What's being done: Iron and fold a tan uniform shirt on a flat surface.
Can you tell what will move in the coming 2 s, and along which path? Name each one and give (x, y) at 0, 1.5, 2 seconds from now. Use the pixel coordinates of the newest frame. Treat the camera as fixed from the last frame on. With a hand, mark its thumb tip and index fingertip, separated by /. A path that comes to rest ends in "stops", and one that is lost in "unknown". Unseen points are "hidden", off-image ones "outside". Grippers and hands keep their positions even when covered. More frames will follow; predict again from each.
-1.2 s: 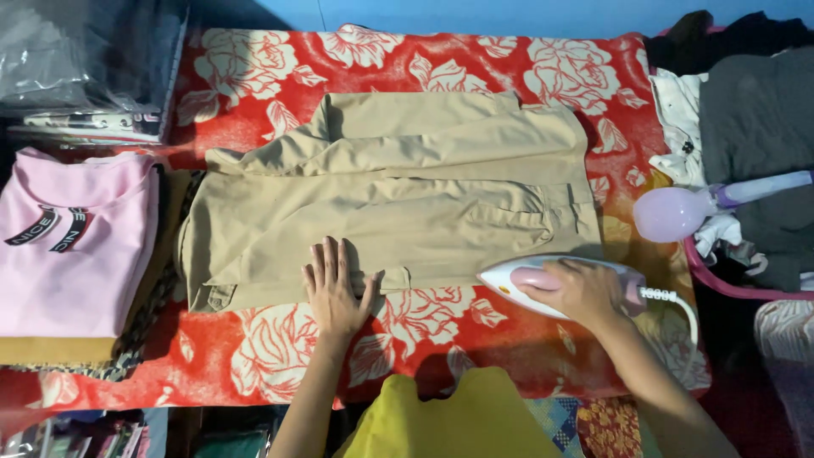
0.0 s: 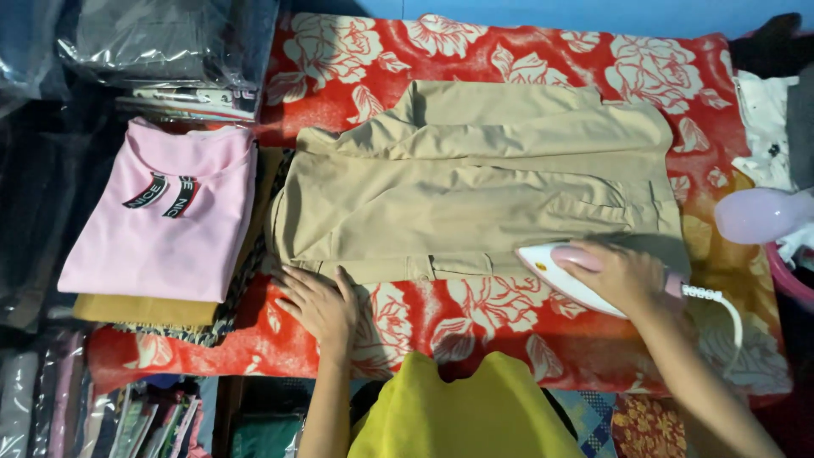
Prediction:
white and pink clothes iron: (600, 280) (586, 289) (596, 269)
left hand: (339, 269)/(286, 267) (473, 262)/(456, 220) (470, 262)/(455, 222)
right hand: (564, 273)/(573, 249) (555, 268)/(543, 255) (551, 246)/(566, 256)

